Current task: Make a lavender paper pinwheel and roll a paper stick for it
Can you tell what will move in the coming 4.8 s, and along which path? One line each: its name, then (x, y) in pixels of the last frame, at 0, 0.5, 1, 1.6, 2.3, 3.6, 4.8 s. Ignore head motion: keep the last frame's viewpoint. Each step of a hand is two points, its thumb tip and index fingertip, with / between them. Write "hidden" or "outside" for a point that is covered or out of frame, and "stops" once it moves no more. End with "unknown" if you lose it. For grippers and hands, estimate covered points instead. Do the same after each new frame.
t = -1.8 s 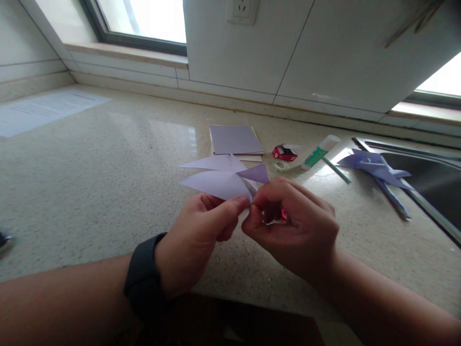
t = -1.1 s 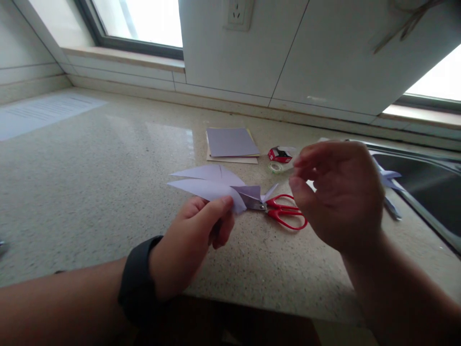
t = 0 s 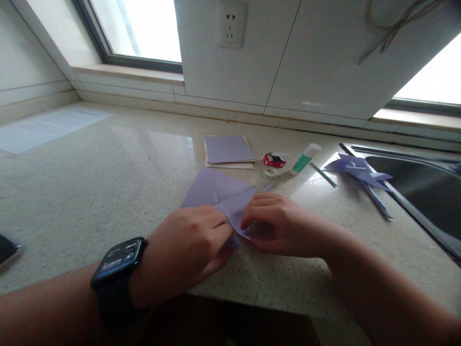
lavender paper square with diagonal cuts: (220, 200) (218, 199) (219, 200) (217, 204) (221, 202) (227, 208) (226, 209)
left hand: (226, 245)/(225, 244) (221, 243)/(217, 245) (223, 247)/(221, 246) (216, 266)/(227, 259) unknown
right hand: (251, 238)/(245, 234) (242, 249)/(236, 246) (247, 255)/(251, 260) (253, 266)/(248, 266) (253, 250)/(247, 243) (237, 233)/(225, 230) (237, 237)/(225, 233)

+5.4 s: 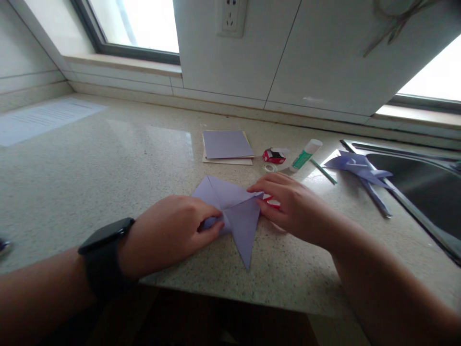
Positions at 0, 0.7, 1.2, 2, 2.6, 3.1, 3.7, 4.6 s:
left hand: (225, 225)/(218, 226) (220, 230)/(219, 219) (217, 226)/(219, 216) (216, 227)/(219, 220) (218, 227)/(218, 217) (216, 224)/(218, 218) (212, 224)/(211, 222) (214, 202)/(214, 208)
right hand: (258, 203)/(247, 196) (264, 198)/(257, 193) (266, 203)/(258, 203) (243, 260)/(237, 239) (264, 205)/(254, 193) (267, 217)/(257, 213) (230, 205)/(224, 201) (226, 208)/(225, 203)

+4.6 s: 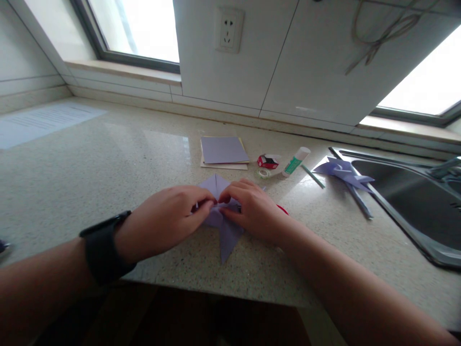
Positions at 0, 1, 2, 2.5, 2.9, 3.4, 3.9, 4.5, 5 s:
left hand: (211, 204)/(211, 210) (213, 221)/(218, 214) (210, 217)/(218, 215) (209, 218)/(212, 219) (209, 218)/(214, 218) (209, 218)/(217, 216) (208, 216)/(216, 216) (208, 214)/(215, 216) (197, 187)/(202, 184)
right hand: (222, 210)/(221, 205) (242, 185)/(243, 186) (229, 185)/(223, 174) (226, 187)/(217, 173) (224, 185)/(216, 175) (224, 180)/(221, 171) (227, 200)/(222, 205) (231, 210)/(219, 213) (231, 212)/(218, 211)

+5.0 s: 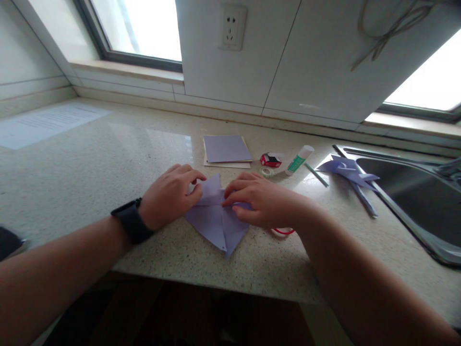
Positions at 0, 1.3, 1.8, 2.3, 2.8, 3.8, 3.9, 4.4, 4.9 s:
lavender paper square with diagonal cuts: (218, 212) (222, 210) (223, 214) (226, 216) stops
left hand: (201, 186)/(206, 183) (199, 188)/(203, 196) (217, 197)/(220, 198) (220, 203)/(225, 202) (221, 206)/(229, 206) (219, 205)/(229, 205) (219, 205)/(229, 204) (226, 204)/(227, 205) (218, 201)/(231, 203)
right hand: (235, 210)/(222, 209) (259, 212)/(226, 205) (242, 210)/(228, 203) (236, 216)/(231, 217) (240, 218)/(241, 220) (234, 202)/(235, 206) (235, 202)/(236, 205) (234, 203)/(236, 204) (247, 211)/(237, 209)

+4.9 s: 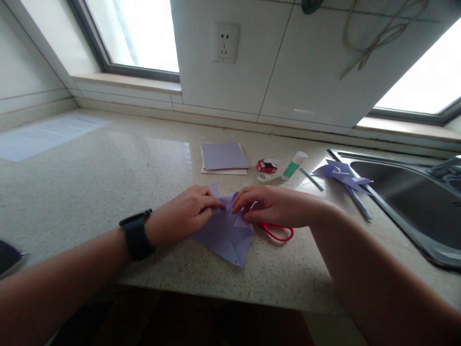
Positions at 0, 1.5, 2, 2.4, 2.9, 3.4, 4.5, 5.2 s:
left hand: (215, 209)/(228, 210) (218, 215)/(225, 213) (219, 224)/(225, 222) (214, 226)/(227, 221) (211, 224)/(228, 220) (206, 219)/(225, 220) (211, 220)/(226, 218) (218, 231)/(231, 204)
right hand: (243, 218)/(233, 216) (232, 213)/(227, 207) (232, 214)/(228, 213) (232, 211)/(229, 208) (237, 245)/(237, 245) (229, 220)/(229, 211) (229, 222)/(229, 204) (228, 223)/(222, 200)

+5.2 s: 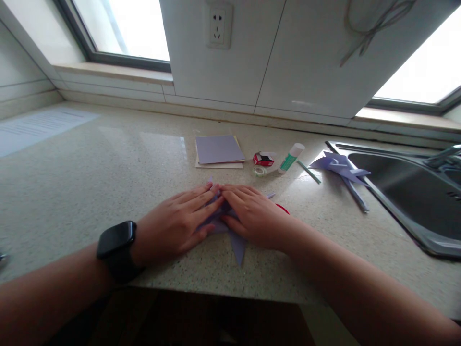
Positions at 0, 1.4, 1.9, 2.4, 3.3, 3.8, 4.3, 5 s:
lavender paper square with diagonal cuts: (223, 219) (221, 204) (234, 178) (239, 182) (235, 195) (231, 194) (226, 198) (228, 186)
red-handled scissors: (282, 209) (282, 209) (282, 209) (282, 209) (289, 223) (281, 185) (255, 182) (255, 182)
left hand: (212, 227)/(225, 199) (199, 190)/(195, 191) (199, 203)/(202, 218) (228, 223)/(214, 216) (219, 211)/(218, 216) (212, 211)/(216, 209) (215, 211)/(217, 209) (233, 207)/(226, 201)
right hand: (223, 218)/(217, 195) (239, 182)/(238, 182) (252, 168)/(256, 168) (256, 171)/(256, 175) (299, 234)/(303, 236) (267, 211)/(271, 198) (235, 198)/(245, 190) (232, 198)/(245, 192)

